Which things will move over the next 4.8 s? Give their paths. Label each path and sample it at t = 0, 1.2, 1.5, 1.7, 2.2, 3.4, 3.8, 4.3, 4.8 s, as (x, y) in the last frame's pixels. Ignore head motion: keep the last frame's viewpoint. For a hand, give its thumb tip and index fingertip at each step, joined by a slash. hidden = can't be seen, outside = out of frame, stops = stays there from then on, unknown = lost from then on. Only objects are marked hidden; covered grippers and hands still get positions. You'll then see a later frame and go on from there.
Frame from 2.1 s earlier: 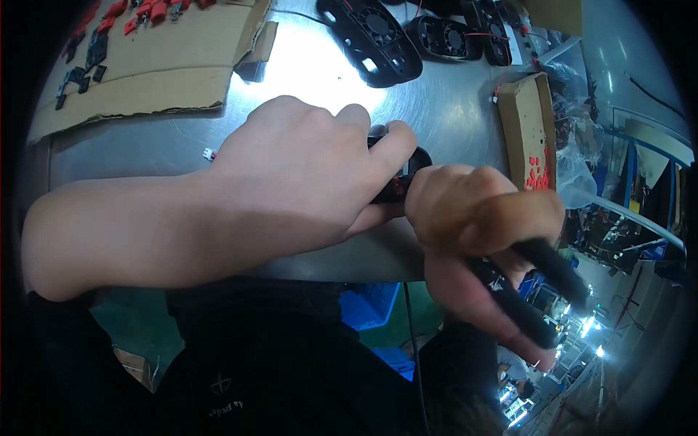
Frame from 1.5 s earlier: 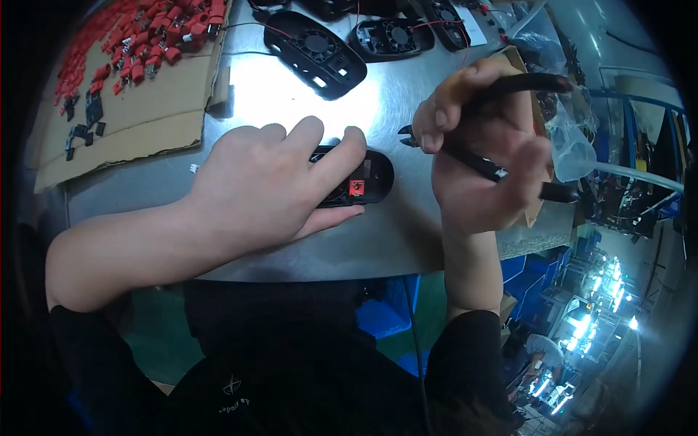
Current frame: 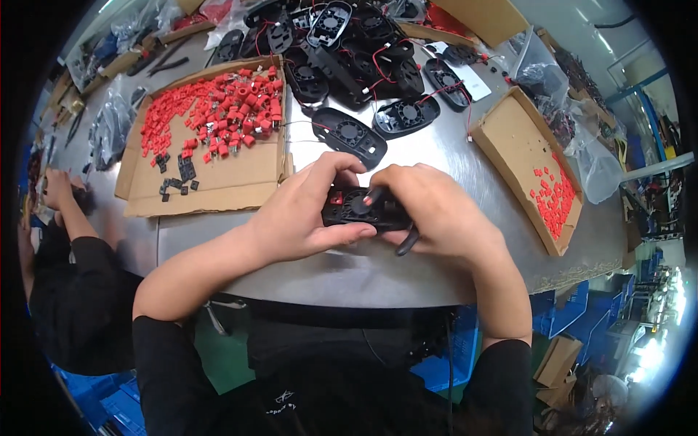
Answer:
black-handled cutting pliers: (401, 223) (403, 207) (402, 213) (399, 213) (379, 218) (423, 215) (440, 205) (451, 158) (437, 154)
black oval fan housing with wire: (365, 208) (393, 215) (394, 216) (392, 217) (394, 219) (391, 216) (394, 224) (390, 229) (387, 233)
left hand: (369, 233)/(351, 173) (389, 250)/(362, 205) (390, 251)/(360, 212) (390, 251)/(360, 212) (387, 244)/(357, 198) (383, 230)/(357, 198) (373, 247)/(366, 211) (372, 248)/(368, 209) (371, 250)/(372, 218)
right hand: (385, 233)/(372, 188) (564, 209)/(407, 114) (550, 236)/(410, 150) (540, 226)/(406, 149) (523, 227)/(371, 157) (538, 233)/(414, 199) (531, 187)/(443, 193) (497, 132)/(442, 177) (464, 126)/(422, 211)

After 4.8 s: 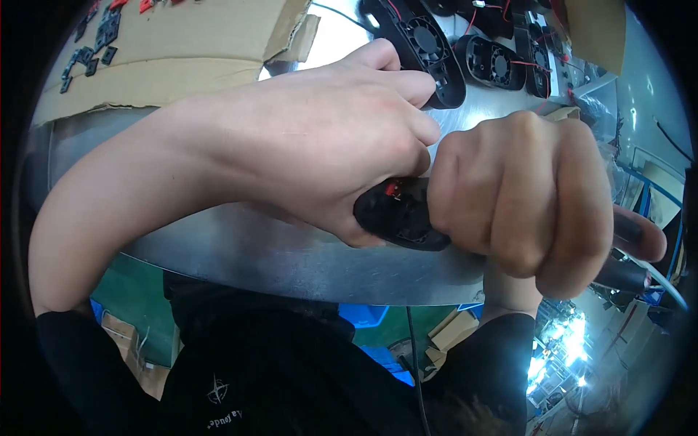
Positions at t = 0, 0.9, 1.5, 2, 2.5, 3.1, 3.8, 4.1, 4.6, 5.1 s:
black-handled cutting pliers: (616, 245) (519, 255) (504, 236) (495, 279) (510, 282) (513, 226) (514, 249) (507, 267) (475, 341) (511, 291)
black oval fan housing with wire: (408, 213) (429, 197) (425, 200) (417, 191) (428, 194) (436, 195) (424, 197) (419, 196) (413, 192) (426, 205)
left hand: (374, 224)/(394, 180) (406, 226)/(376, 142) (391, 214)/(371, 151) (385, 208)/(367, 148) (399, 220)/(360, 152) (403, 220)/(365, 155) (404, 219)/(377, 157) (393, 212)/(373, 157) (379, 208)/(365, 161) (393, 216)/(374, 161)
right hand: (658, 257)/(546, 290) (579, 385)/(595, 252) (596, 338)/(567, 229) (525, 412)/(546, 278) (536, 412)/(648, 271) (597, 349)/(624, 148) (581, 379)/(549, 253) (557, 407)/(547, 269) (437, 427)/(458, 322) (539, 419)/(553, 285)

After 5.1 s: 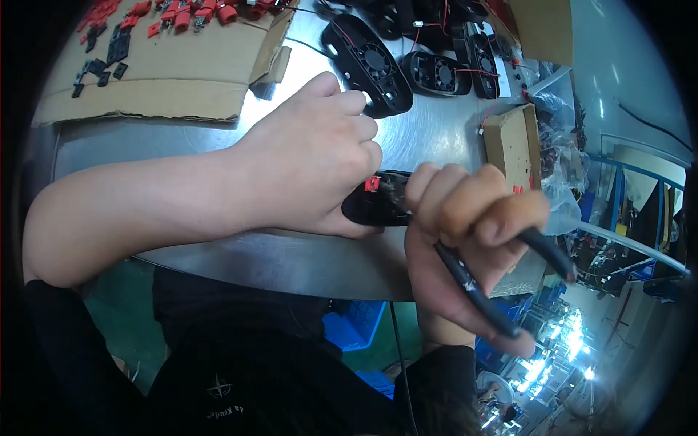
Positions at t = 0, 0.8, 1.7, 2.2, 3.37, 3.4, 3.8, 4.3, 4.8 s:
black-handled cutting pliers: (464, 245) (465, 221) (461, 227) (480, 229) (458, 239) (458, 239) (457, 243) (454, 238) (462, 252)
black oval fan housing with wire: (386, 201) (383, 199) (381, 202) (379, 233) (374, 220) (373, 220) (373, 216) (375, 211) (371, 218)
left hand: (360, 215)/(337, 166) (365, 218)/(336, 163) (367, 220)/(335, 164) (362, 257)/(337, 199) (365, 243)/(360, 183) (364, 243)/(359, 183) (351, 242)/(349, 185) (358, 230)/(346, 184) (353, 238)/(353, 192)
right hand: (534, 372)/(499, 230) (562, 321)/(494, 209) (563, 341)/(495, 216) (589, 294)/(481, 207) (572, 332)/(490, 214) (572, 331)/(490, 214) (568, 334)/(493, 223) (563, 337)/(500, 225) (566, 337)/(492, 236)

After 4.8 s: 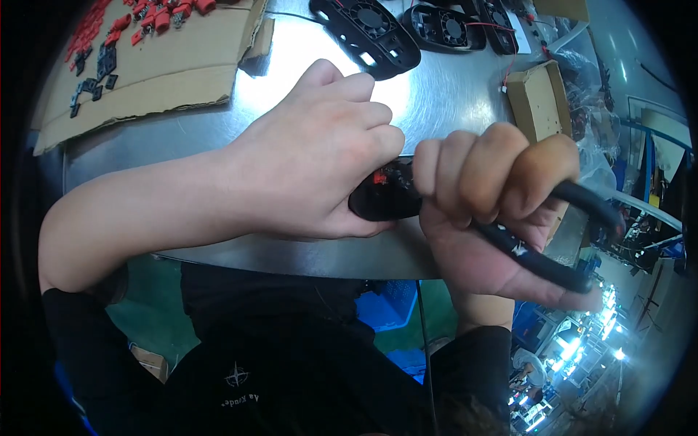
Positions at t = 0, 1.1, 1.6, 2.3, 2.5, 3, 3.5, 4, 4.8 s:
black-handled cutting pliers: (496, 223) (517, 128) (472, 81) (498, 65) (423, 89) (438, 132) (458, 78) stops
black oval fan housing with wire: hidden hidden hidden hidden hidden (152, 282) (253, 333) (255, 274) (335, 95)
right hand: (610, 328)/(529, 201) (615, 177)/(567, 114) (554, 99)/(504, 59) (541, 87)/(505, 15) (404, 124)/(426, 45) (380, 54)/(388, 16) (197, 16)/outside (347, 143)/(375, 135) (382, 121)/(379, 107)

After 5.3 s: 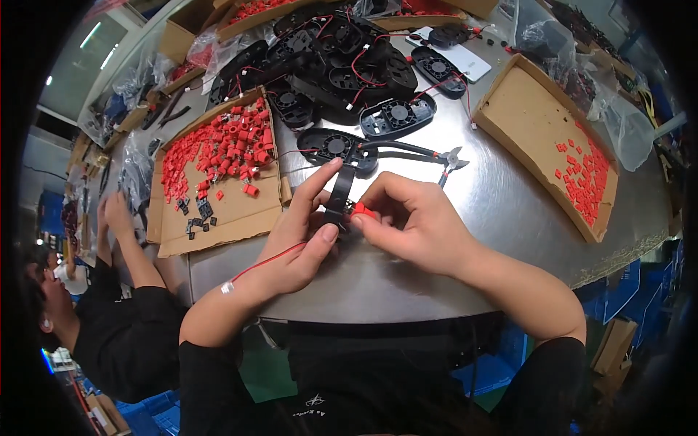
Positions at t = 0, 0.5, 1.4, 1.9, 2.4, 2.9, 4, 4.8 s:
black oval fan housing with wire: (337, 207) (349, 226) (355, 253) (355, 254) (353, 252) (354, 258) (355, 253) (354, 252)
red cylindrical switch with metal pins: (361, 211) (366, 224) (366, 251) (364, 252) (362, 252) (362, 262) stops
left hand: (335, 229)/(333, 162) (345, 250)/(359, 190) (339, 282)/(350, 223) (342, 282)/(351, 225) (335, 281)/(348, 224) (337, 281)/(348, 234) (340, 285)/(347, 225) (338, 281)/(348, 226)
right hand: (357, 226)/(365, 215) (373, 229)/(373, 221) (393, 252)/(376, 210) (373, 263)/(342, 181) (380, 250)/(339, 174) (383, 246)/(364, 213) (379, 259)/(374, 233) (410, 170)/(430, 222)

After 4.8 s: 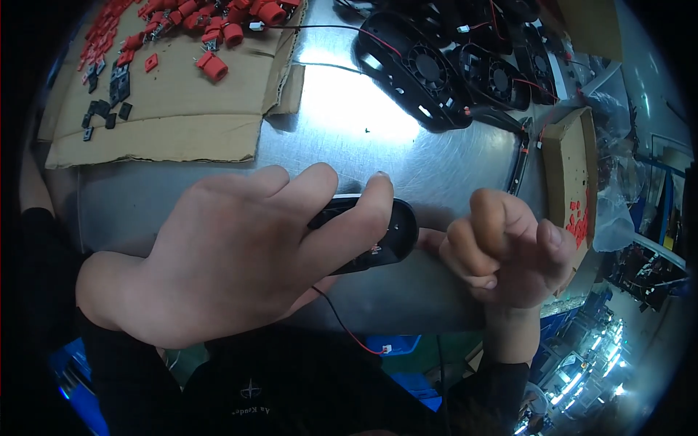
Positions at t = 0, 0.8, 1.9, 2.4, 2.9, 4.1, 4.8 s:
black oval fan housing with wire: (360, 235) (360, 223) (395, 200) (381, 216) (367, 227) stops
red cylindrical switch with metal pins: (374, 250) (377, 235) hidden hidden (379, 234) (382, 233) hidden
small red square plate: hidden hidden hidden hidden (426, 171) (420, 167) (387, 236)
left hand: (314, 265)/(370, 195) (353, 263)/(370, 182) (379, 242)/(383, 171) (376, 255)/(360, 185) (354, 262)/(351, 194) (361, 260)/(344, 196) (361, 264)/(345, 201)
right hand: (559, 215)/(500, 256) (422, 237)/(428, 186) (201, 45)/(195, 33) (444, 164)/(454, 144) (438, 188)/(442, 172) (422, 192)/(424, 178) (408, 255)/(400, 246)

